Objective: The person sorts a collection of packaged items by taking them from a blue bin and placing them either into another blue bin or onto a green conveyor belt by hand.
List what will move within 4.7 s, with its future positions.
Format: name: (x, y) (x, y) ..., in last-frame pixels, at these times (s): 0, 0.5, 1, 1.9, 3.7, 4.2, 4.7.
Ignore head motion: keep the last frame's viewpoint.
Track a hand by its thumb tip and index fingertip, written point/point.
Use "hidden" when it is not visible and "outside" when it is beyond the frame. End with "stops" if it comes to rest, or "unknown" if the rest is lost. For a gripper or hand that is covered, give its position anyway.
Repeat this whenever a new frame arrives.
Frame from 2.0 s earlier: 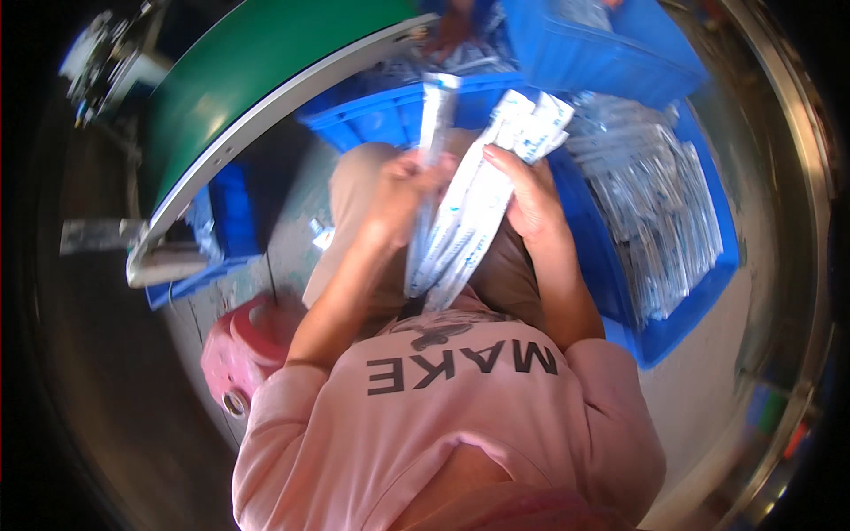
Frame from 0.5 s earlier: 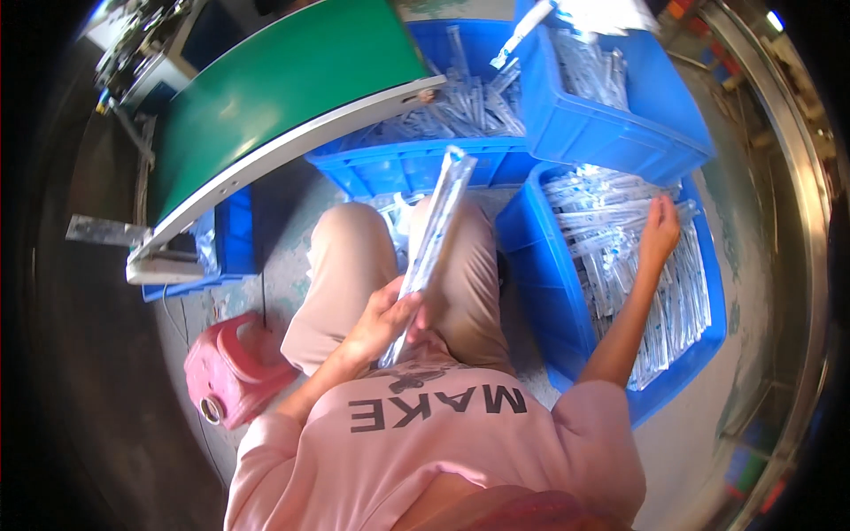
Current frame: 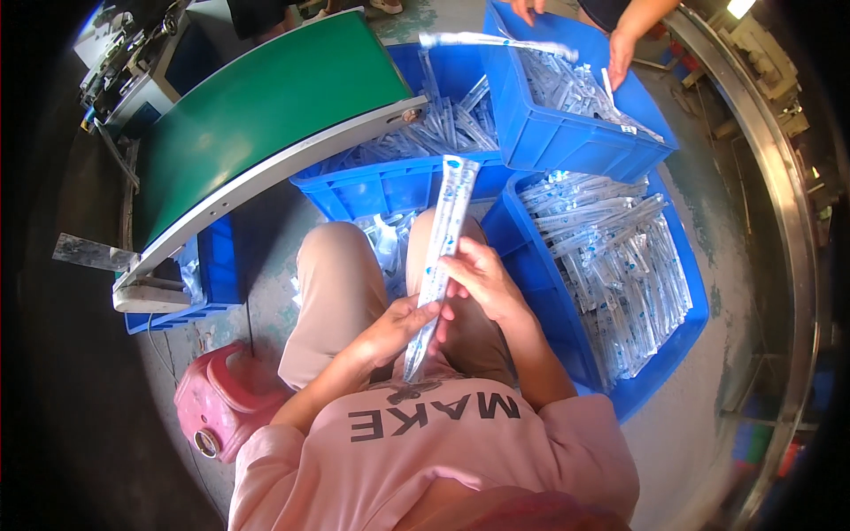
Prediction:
single long white packet: (440, 259) (593, 117) hidden hidden hidden hidden hidden
left hand: (439, 303)/(449, 314) (390, 302)/(403, 293) (404, 303)/(411, 293) (368, 261)/(370, 249) unknown
right hand: (442, 260)/(437, 257) (591, 78)/(586, 79) (559, 100)/(551, 88) (461, 227)/(455, 219) (505, 220)/(493, 211) (564, 238)/(559, 232) (563, 95)/(554, 80)

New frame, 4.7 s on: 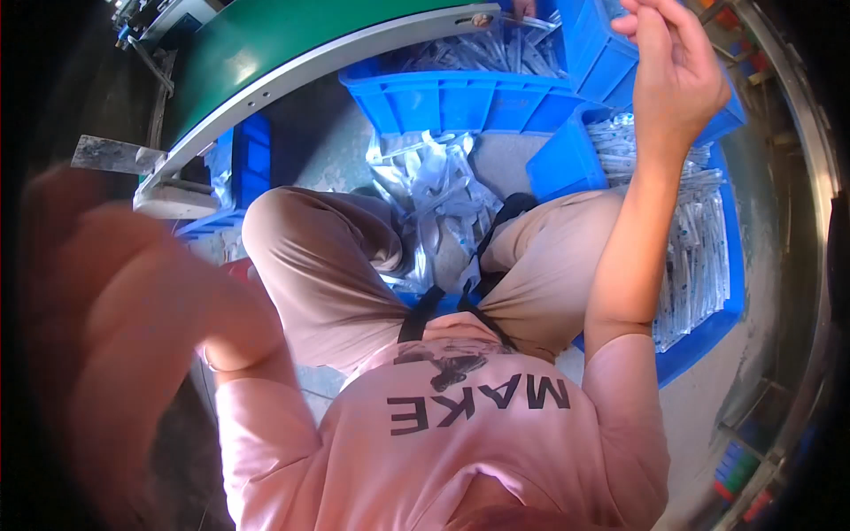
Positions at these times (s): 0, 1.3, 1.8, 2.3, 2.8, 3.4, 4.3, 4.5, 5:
heap of empty plastic wrappers: (432, 192) (356, 202) (341, 192) (364, 201) (391, 183) (316, 187) (289, 336) (289, 336) hidden
bunch of long white packets: hidden hidden hidden hidden hidden (226, 73) outside outside outside
left hand: (138, 181)/(99, 190) (360, 220)/(359, 211) (306, 191)/(301, 168) (356, 182)/(346, 163) (367, 210)/(367, 194) (319, 210)/(317, 193) (231, 79)/(216, 78) (254, 68)/(243, 64) (352, 48)/(357, 37)
right hand: (645, 26)/(637, 11) (481, 139)/(481, 131) (467, 282)/(471, 262) (437, 261)/(463, 258) (420, 179)/(429, 174) (326, 189)/(336, 169) outside outside (341, 19)/outside

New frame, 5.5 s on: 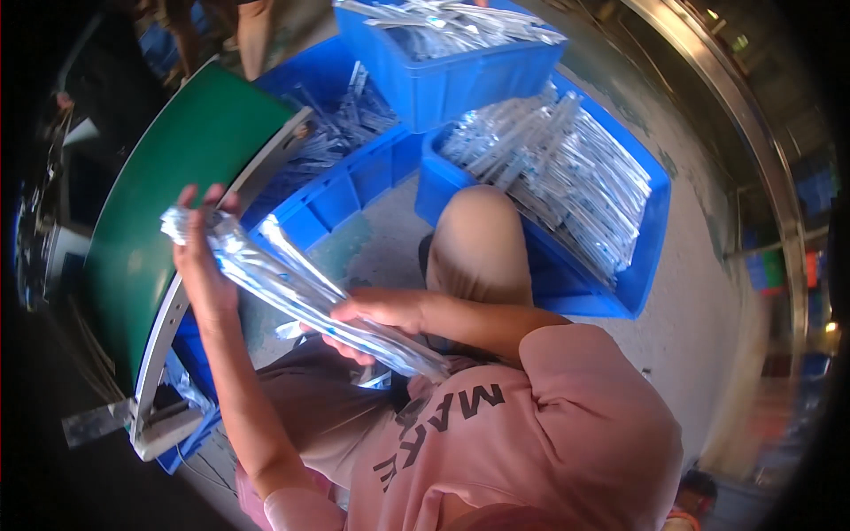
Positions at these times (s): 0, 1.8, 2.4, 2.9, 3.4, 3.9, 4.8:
bunch of long white packets: (299, 292) (549, 159) (536, 164) hidden hidden hidden hidden
bunch of long white packets: hidden hidden (174, 169) (174, 169) (174, 169) (165, 186) (372, 326)
left hand: (193, 213)/(204, 188) (276, 240)/(263, 214) (269, 255)/(260, 231) (281, 243)/(275, 220) (137, 335)/(131, 340) (195, 228)/(180, 217) (314, 240)/(299, 209)
right hand: (331, 306)/(311, 329) (544, 161)/(551, 175) (564, 128)/(579, 137) (546, 124)/(564, 120) (255, 116)/(237, 108) (168, 203)/(170, 173) (385, 351)/(367, 351)

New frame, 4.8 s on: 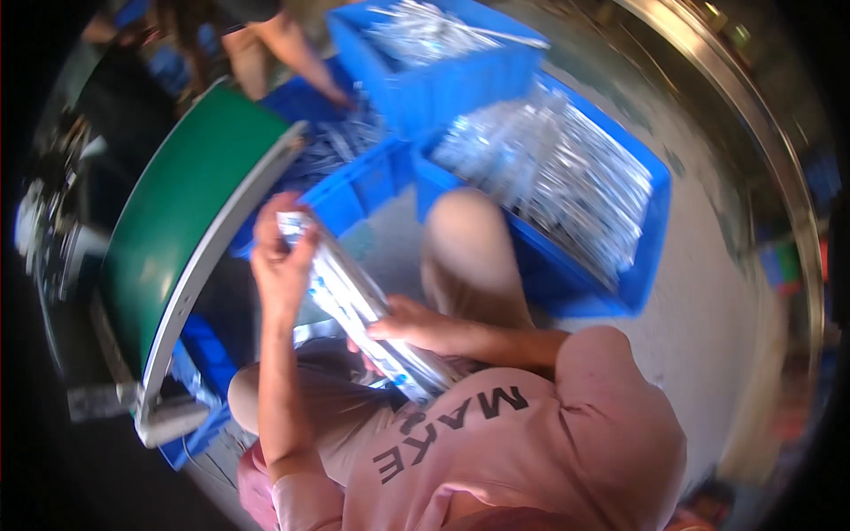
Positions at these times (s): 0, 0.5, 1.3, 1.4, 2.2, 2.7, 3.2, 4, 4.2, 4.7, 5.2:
bunch of long white packets: (359, 308) (485, 193) (576, 154) (571, 158) hidden hidden hidden hidden hidden hidden hidden
bunch of long white packets: hidden hidden hidden hidden (128, 281) (128, 281) (200, 159) (268, 297) (359, 317) (598, 203) (578, 183)
clear empty wrapper strip: hidden hidden hidden hidden hidden (112, 330) (132, 251) hidden hidden hidden hidden
left hand: (308, 227)/(297, 199) (366, 155)/(338, 124) (269, 215)/(263, 199) (262, 220)/(258, 204) (232, 249)/(230, 233) (154, 256)/(140, 248) (187, 255)/(181, 254) (174, 232)/(195, 210) (314, 240)/(315, 219) (282, 220)/(257, 181) (285, 233)/(271, 201)
right hand: (367, 330)/(354, 333) (485, 256)/(478, 254) (566, 151)/(570, 156) (568, 149)/(570, 155) (516, 189)/(529, 205) (346, 141)/(348, 136) (196, 147)/(222, 123) (303, 331)/(299, 321) (362, 329)/(357, 332) (589, 180)/(595, 176) (574, 175)/(587, 187)

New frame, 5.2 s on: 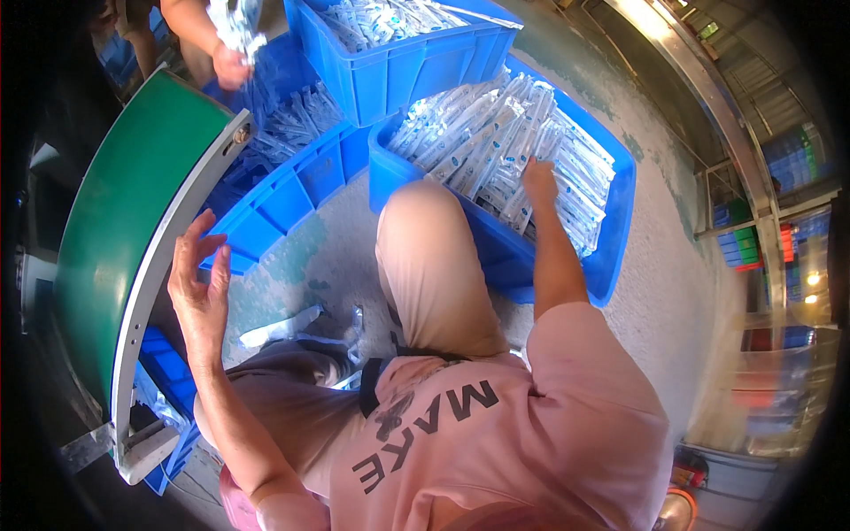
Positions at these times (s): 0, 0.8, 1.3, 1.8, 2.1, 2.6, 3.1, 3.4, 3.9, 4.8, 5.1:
bunch of long white packets: (534, 166) (512, 147) hidden hidden hidden hidden hidden hidden hidden hidden hidden
bunch of long white packets: hidden hidden hidden (88, 260) (136, 164) (121, 198) (228, 311) (331, 336) (588, 159) (558, 166) (556, 162)
left hand: (226, 248)/(208, 213) (220, 262)/(206, 231) (204, 258)/(189, 233) (90, 335)/(77, 334) (102, 346)/(94, 358) (160, 230)/(149, 233) (112, 259)/(135, 220) (259, 255)/(276, 254) (230, 212)/(206, 177) (206, 245)/(194, 225) (194, 238)/(187, 221)
right hand: (530, 157)/(543, 170) (483, 138)/(489, 134) (446, 125)/(448, 114) (183, 150)/(179, 135) (143, 144)/(163, 120) (133, 207)/(130, 181) (263, 361)/(250, 346) (358, 382)/(325, 375) (577, 169)/(590, 167) (554, 156)/(562, 151) (553, 157)/(562, 149)

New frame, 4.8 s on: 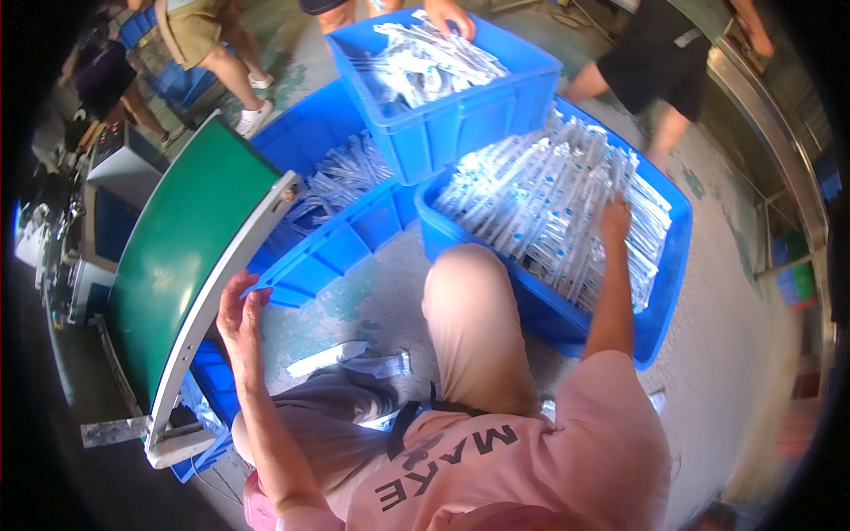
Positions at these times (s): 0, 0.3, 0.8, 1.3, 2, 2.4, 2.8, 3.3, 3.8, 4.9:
bunch of long white packets: hidden hidden (105, 394) (105, 394) (177, 227) (168, 248) (268, 362) (529, 286) (617, 246) (604, 242)
left hand: (254, 292)/(244, 271) (243, 286)/(238, 269) (184, 287)/(177, 277) (167, 320)/(160, 312) (156, 345)/(154, 347) (196, 271)/(189, 264) (146, 298)/(165, 270) (278, 299)/(246, 248) (271, 287)/(253, 253) (255, 289)/(247, 263)
right hand: (608, 202)/(616, 196) (606, 203)/(616, 193) (362, 187)/(352, 171) (259, 193)/(260, 173) (196, 184)/(215, 163) (186, 249)/(185, 223) (280, 390)/(282, 385) (510, 269)/(507, 262) (612, 229)/(624, 237) (618, 224)/(625, 231)

